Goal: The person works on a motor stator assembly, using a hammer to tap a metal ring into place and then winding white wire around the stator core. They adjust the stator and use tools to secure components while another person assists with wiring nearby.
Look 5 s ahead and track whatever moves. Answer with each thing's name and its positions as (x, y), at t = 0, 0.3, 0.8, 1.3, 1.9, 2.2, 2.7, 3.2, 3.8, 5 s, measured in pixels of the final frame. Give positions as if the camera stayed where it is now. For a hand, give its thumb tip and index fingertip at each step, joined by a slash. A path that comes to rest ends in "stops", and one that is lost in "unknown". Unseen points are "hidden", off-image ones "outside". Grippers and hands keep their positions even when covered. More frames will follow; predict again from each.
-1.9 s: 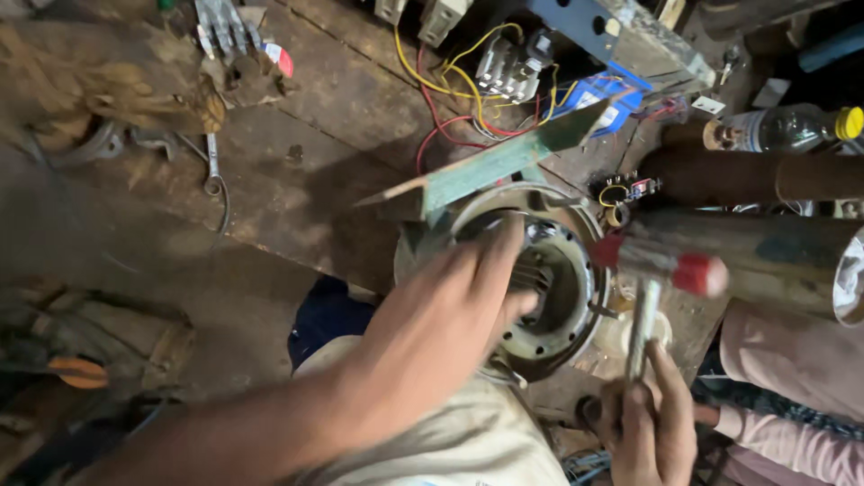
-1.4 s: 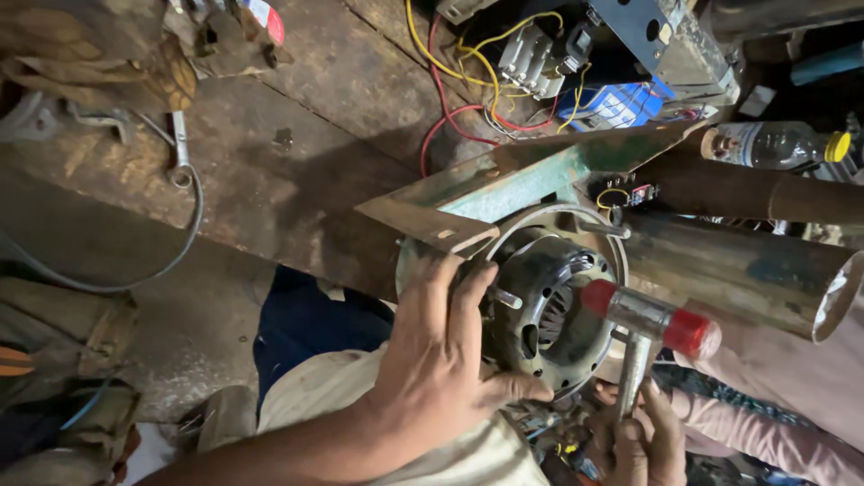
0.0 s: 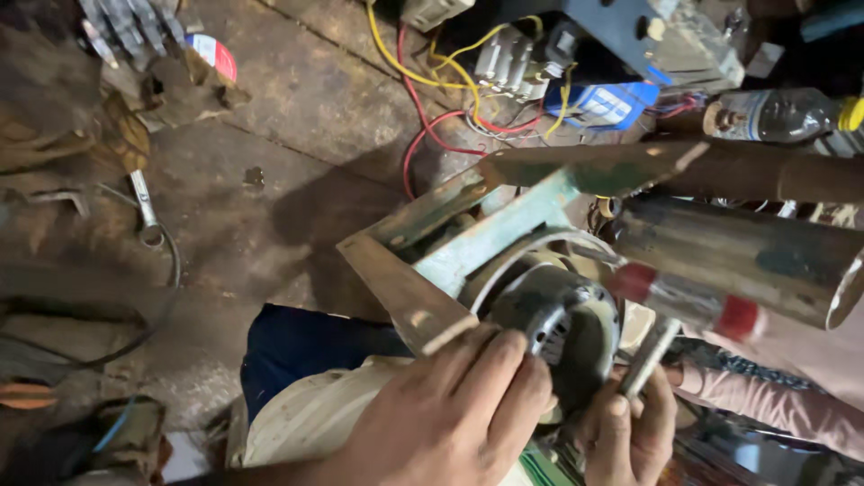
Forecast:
motor stator housing with green base: (520, 311) (515, 300) (419, 247) (427, 234) (436, 217) (433, 210) (450, 229) (534, 301) (470, 252) (526, 301)
red-tipped mallet with metal handle: (672, 321) (607, 280) (637, 363) (581, 253) (572, 227) stops
green-handled pliers: hidden hidden (558, 266) (558, 266) hidden hidden hidden hidden hidden (638, 343)
left hand: (533, 407)/(525, 363) (521, 310)/(487, 264) (435, 233)/(394, 197) unknown
right hand: (618, 403)/(645, 360) (565, 365)/(589, 322) (596, 405)/(622, 372) (541, 310)/(561, 276) (555, 257)/(576, 230) (622, 293)/(660, 263) (509, 202)/(513, 150) (670, 246)/(684, 224) (477, 247)/(481, 220) (676, 389)/(659, 325)

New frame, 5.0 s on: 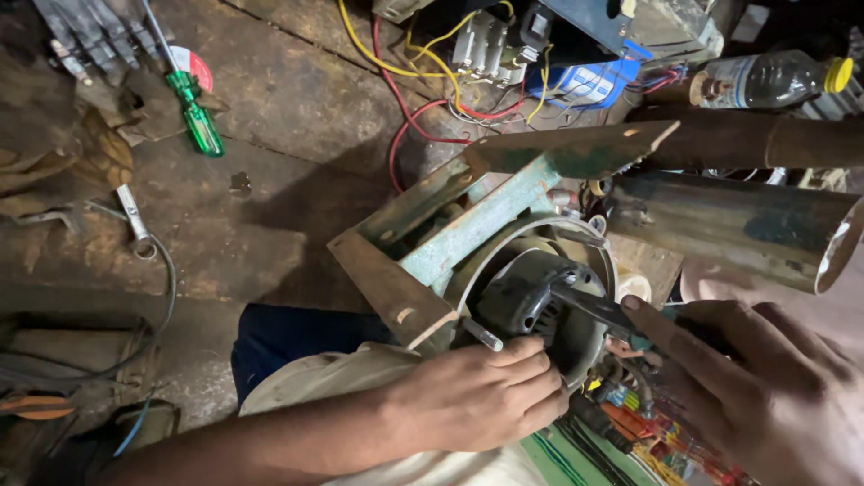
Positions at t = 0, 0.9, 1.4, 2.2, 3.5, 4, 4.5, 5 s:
motor stator housing with green base: (513, 290) (515, 293) (487, 271) (486, 278) (481, 271) (486, 272) (490, 268) (495, 267)
red-tipped mallet with metal handle: (556, 212) (556, 212) (556, 212) (682, 163) (628, 145) (649, 284) outside (591, 178)
green-handled pliers: (624, 324) (811, 305) (564, 232) (568, 256) stops
left hand: (535, 405)/(552, 388) (524, 397)/(538, 383) (491, 373)/(499, 328) (446, 363)/(461, 312) (449, 354)/(449, 304) (457, 358)/(456, 310) (459, 349)/(461, 307) (462, 342)/(465, 303)
right hand: (661, 367)/(640, 307) (754, 360)/(762, 317) (558, 251)/(579, 229) (674, 275)/(712, 233) (677, 292)/(696, 259) (684, 338)/(692, 309) (714, 326)/(753, 307) (647, 295)/(658, 257)

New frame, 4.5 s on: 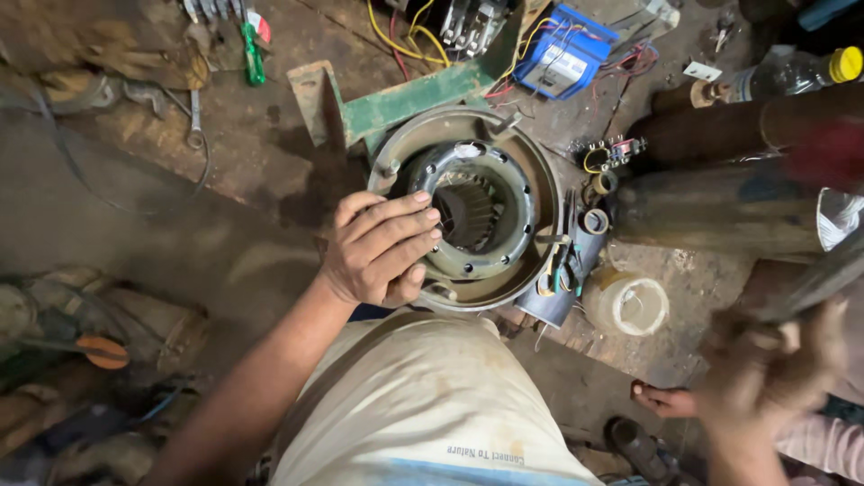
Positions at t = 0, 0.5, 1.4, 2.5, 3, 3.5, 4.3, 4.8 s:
motor stator housing with green base: (466, 207) (469, 204) (467, 204) (465, 205) (461, 206) (438, 199) (433, 187) (433, 185)
red-tipped mallet with metal handle: (837, 203) (567, 149) (550, 284) (595, 160) (650, 134) (668, 195) (640, 229) (596, 224)
left hand: (425, 259)/(435, 232) (428, 253)/(438, 226) (435, 282)/(433, 229) (443, 284)/(442, 232) (447, 280)/(445, 226) (421, 134)/(436, 89) (403, 156)/(427, 82) (403, 146)/(423, 100)
right hand: (711, 308)/(736, 270) (639, 277)/(639, 227) (608, 378)/(597, 329) (653, 273)/(668, 235) (682, 260)/(701, 224) (650, 313)/(678, 283) (616, 342)/(639, 307) (589, 332)/(604, 301)

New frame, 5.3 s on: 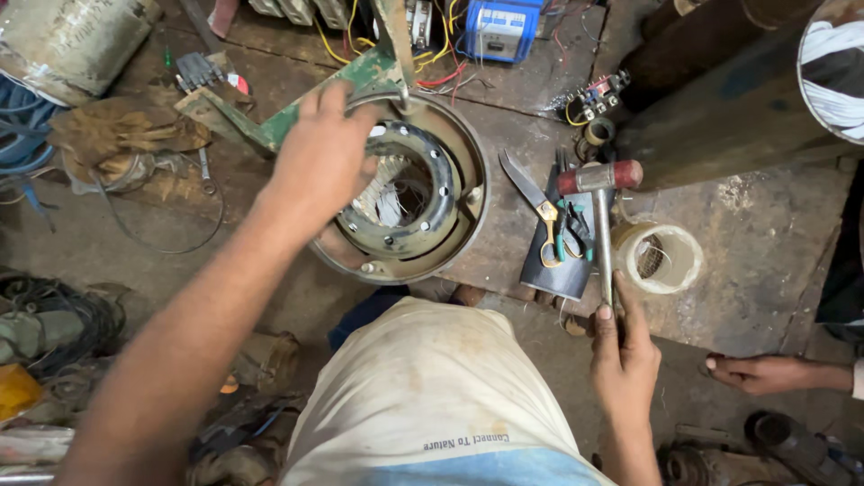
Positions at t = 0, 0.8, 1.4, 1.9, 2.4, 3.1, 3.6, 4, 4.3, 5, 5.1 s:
motor stator housing with green base: (398, 185) (397, 186) (387, 181) (390, 180) (388, 181) (376, 192) (390, 188) (401, 187) (402, 186) (394, 178) (391, 188)
red-tipped mallet with metal handle: (599, 200) (582, 207) (569, 211) (565, 218) (565, 213) (511, 166) (526, 246) (552, 174) (509, 126) (576, 337) (584, 293)
left hand: (371, 170)/(375, 112) (374, 172)/(361, 109) (372, 122)/(379, 89) (398, 146)/(427, 106) (400, 129)/(439, 89) (365, 241)/(364, 213) (380, 247)/(389, 223) (387, 260)/(404, 228) (387, 254)/(406, 225) (356, 263)/(357, 226) (338, 256)/(329, 220)
right hand: (603, 309)/(620, 276) (593, 311)/(607, 278) (586, 315)/(599, 280) (589, 321)/(600, 285) (599, 322)/(610, 284) (625, 295)/(623, 241) (665, 369)/(664, 328) (643, 338)/(642, 290) (593, 309)/(600, 254) (595, 426)/(603, 397) (617, 425)/(638, 401)

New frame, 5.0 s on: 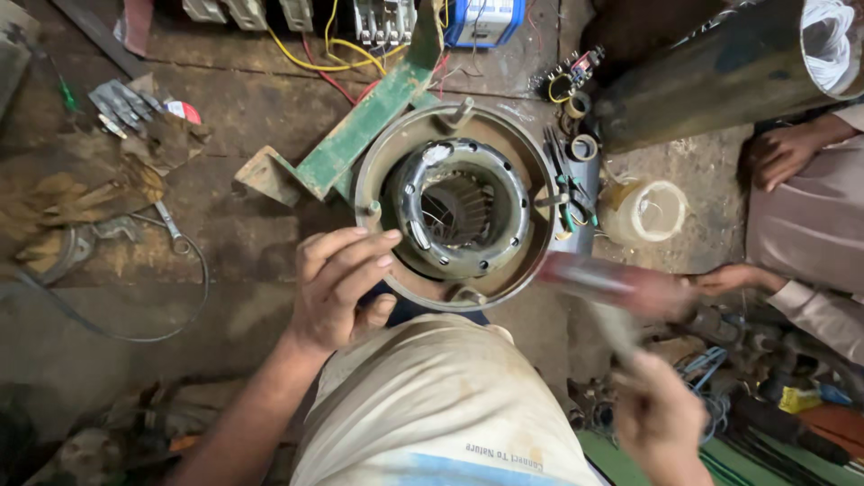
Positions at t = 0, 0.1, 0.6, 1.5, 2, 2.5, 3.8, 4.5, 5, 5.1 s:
motor stator housing with green base: (455, 207) (454, 218) (454, 218) (454, 218) (454, 218) (426, 233) (422, 217) (433, 221) (446, 230) (440, 230)
red-tipped mallet with metal handle: (610, 308) (610, 267) (711, 217) (674, 203) stops
left hand: (394, 297)/(386, 258) (372, 295)/(354, 259) (236, 375)/(172, 331) (289, 391)/(279, 327) (357, 379)/(358, 352) (435, 319)/(399, 281) (452, 285)/(421, 297) (439, 230)/(428, 262) (418, 226)/(406, 254) (388, 209)/(376, 240)
right hand: (618, 374)/(622, 348) (639, 367)/(654, 343) (667, 322)/(691, 293) (660, 231)/(671, 213) (497, 212)/(493, 185) (518, 239)/(500, 194) (466, 220)/(441, 221) (535, 206)/(513, 224) (524, 205)/(499, 216) (514, 201)/(491, 211)

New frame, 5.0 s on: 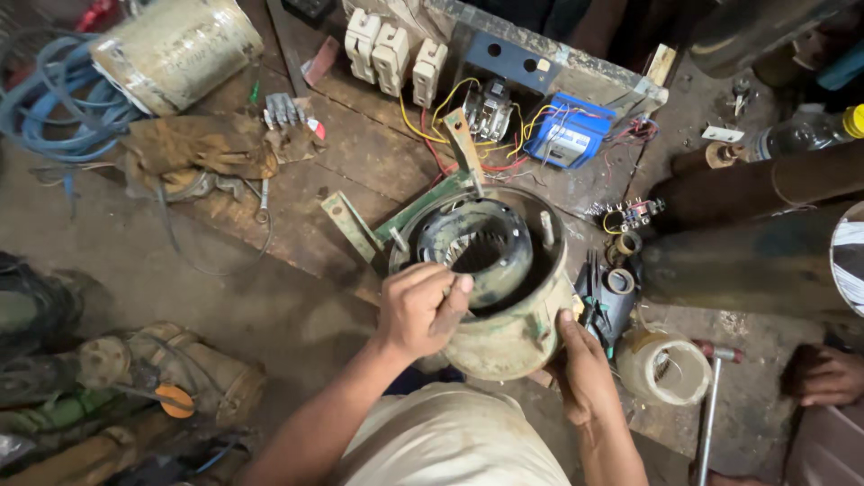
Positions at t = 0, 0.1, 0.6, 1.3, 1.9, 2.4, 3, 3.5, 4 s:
motor stator housing with green base: (483, 277) (479, 275) (465, 236) (455, 225) (369, 181) (384, 187) (391, 179) (397, 186) (405, 217)
red wire: (502, 167) (502, 167) (502, 167) (502, 167) (502, 167) (502, 167) (499, 217) (515, 228) (589, 204)
left hand: (466, 277)/(448, 296) (449, 256)/(430, 278) (426, 219)/(419, 240) (382, 198)/(385, 218) (268, 131)/(285, 147) (278, 129)/(303, 134) (496, 216)/(487, 175) (501, 233)/(484, 225) (486, 306)/(465, 294)
right hand: (566, 313)/(542, 314) (559, 305)/(536, 306) (542, 234)/(530, 247) (540, 220)/(521, 242) (462, 152)/(470, 156) (479, 190)/(493, 205) (460, 244)/(476, 236) (481, 240)/(502, 224) (661, 184)/(672, 174)

